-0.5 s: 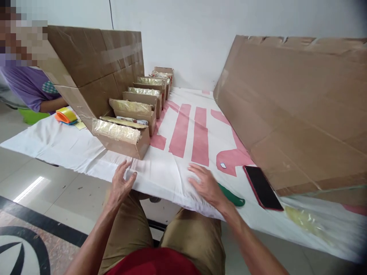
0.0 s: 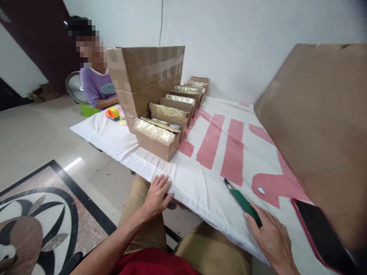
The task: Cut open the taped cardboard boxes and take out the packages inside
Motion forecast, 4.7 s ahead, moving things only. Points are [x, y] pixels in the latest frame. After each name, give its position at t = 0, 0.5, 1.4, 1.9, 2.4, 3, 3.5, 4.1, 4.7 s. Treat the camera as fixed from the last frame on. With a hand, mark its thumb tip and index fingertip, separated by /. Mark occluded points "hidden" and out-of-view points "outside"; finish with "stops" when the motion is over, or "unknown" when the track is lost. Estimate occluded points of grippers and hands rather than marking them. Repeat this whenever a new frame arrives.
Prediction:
left hand: [171, 193]/[173, 184] [172, 193]/[173, 182] [170, 193]/[170, 184] [170, 193]/[170, 184] [169, 193]/[171, 184] [171, 194]/[171, 184] [171, 194]/[172, 184] [174, 193]/[173, 182] [85, 113]/[88, 109]
right hand: [248, 212]/[247, 202] [212, 193]/[213, 185] [205, 198]/[203, 190] [207, 199]/[204, 192] [207, 199]/[204, 193] [206, 199]/[205, 193] [205, 199]/[205, 194] [129, 222]/[127, 212] [150, 183]/[146, 180]

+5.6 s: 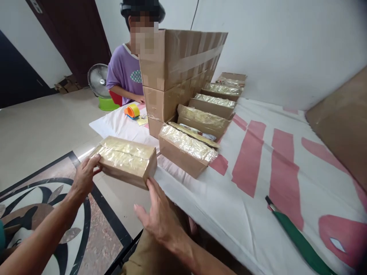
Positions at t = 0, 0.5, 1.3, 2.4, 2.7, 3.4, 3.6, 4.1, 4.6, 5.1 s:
taped cardboard box with wipes: [124, 161] [248, 223] [254, 224] [265, 232] [263, 235] [250, 228] [254, 230] [258, 224] stops
left hand: [100, 154]/[103, 157] [208, 253]/[197, 205] [191, 171]/[171, 151] [209, 230]/[208, 198] [207, 227]/[206, 201] [201, 224]/[202, 206] [199, 224]/[203, 210] [201, 205]/[207, 204] [202, 199]/[204, 203] [200, 200]/[200, 201]
right hand: [139, 207]/[146, 179] outside/[274, 256] [270, 258]/[276, 247] [265, 256]/[274, 245] [266, 265]/[275, 250] [267, 266]/[272, 254] [269, 266]/[273, 253] [267, 264]/[275, 248] [267, 265]/[274, 252] [266, 265]/[274, 252]

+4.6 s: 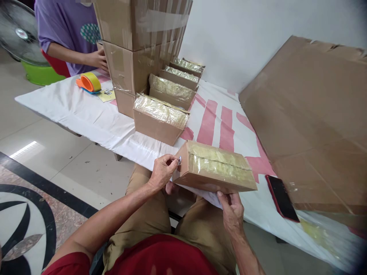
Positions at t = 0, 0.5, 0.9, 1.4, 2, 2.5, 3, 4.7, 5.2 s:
green utility knife: [251, 184] [251, 184] [251, 184] [251, 184] [251, 184] [251, 184] [251, 184] [251, 184] [242, 176]
small white label: [179, 160] [178, 159] [173, 172] [249, 238] [283, 196] [255, 175] stops
left hand: [177, 160]/[179, 163] [176, 161]/[176, 162] [175, 174]/[169, 174] [245, 238]/[231, 237] [209, 216]/[197, 215] unknown
right hand: [218, 191]/[221, 183] [218, 190]/[221, 183] [243, 201]/[248, 192] [252, 243]/[236, 233] [283, 197]/[275, 196] [255, 177]/[250, 180] [267, 192]/[261, 184] [234, 201]/[235, 189] [238, 178]/[232, 172]

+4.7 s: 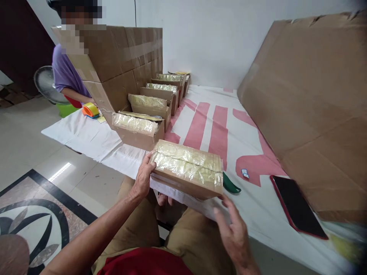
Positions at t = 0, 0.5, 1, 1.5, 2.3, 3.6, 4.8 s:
taped cardboard box with wipes: hidden [187, 168] [179, 167] [176, 169] [179, 169] [184, 168] [183, 175]
green utility knife: [231, 185] [215, 176] [199, 167] [181, 157] [182, 155] [264, 192] hidden
right hand: [215, 206]/[217, 192] [225, 181]/[220, 174] unknown

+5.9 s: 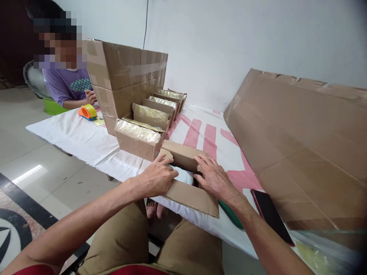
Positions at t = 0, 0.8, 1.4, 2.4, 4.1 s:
taped cardboard box with wipes: [186, 177] [183, 178] [184, 178] [198, 164] [199, 162]
slit-open cardboard box with taped flaps: [139, 139] [139, 139] [139, 139] [148, 143] [139, 140]
pink wet wipes pack: [183, 176] [173, 174] [178, 175] [190, 161] [190, 162]
left hand: [170, 178]/[174, 182] [153, 170]/[155, 163] [157, 176]/[154, 163] [152, 162]/[153, 159] [143, 159]/[133, 142]
right hand: [198, 172]/[194, 158] [186, 181]/[191, 189] [223, 192]/[217, 183] [226, 174]/[224, 168] [236, 169]/[236, 161]

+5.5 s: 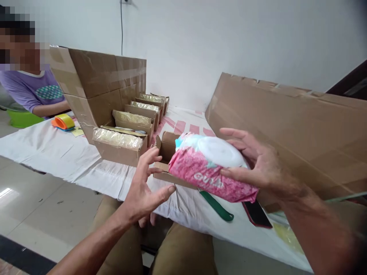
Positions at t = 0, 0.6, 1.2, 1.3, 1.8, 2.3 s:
pink wet wipes pack: [211, 167] [174, 177] [168, 39] [163, 43] [93, 158] [113, 165]
left hand: [172, 185]/[160, 150] [150, 189]/[144, 149] [114, 38]/[110, 24] [112, 44]/[108, 28] [61, 166]/[71, 148] [99, 166]/[102, 157]
right hand: [217, 168]/[215, 134] [206, 209]/[208, 155] [201, 85]/[239, 18] [196, 88]/[232, 23] [116, 179]/[124, 152] [125, 177]/[126, 162]

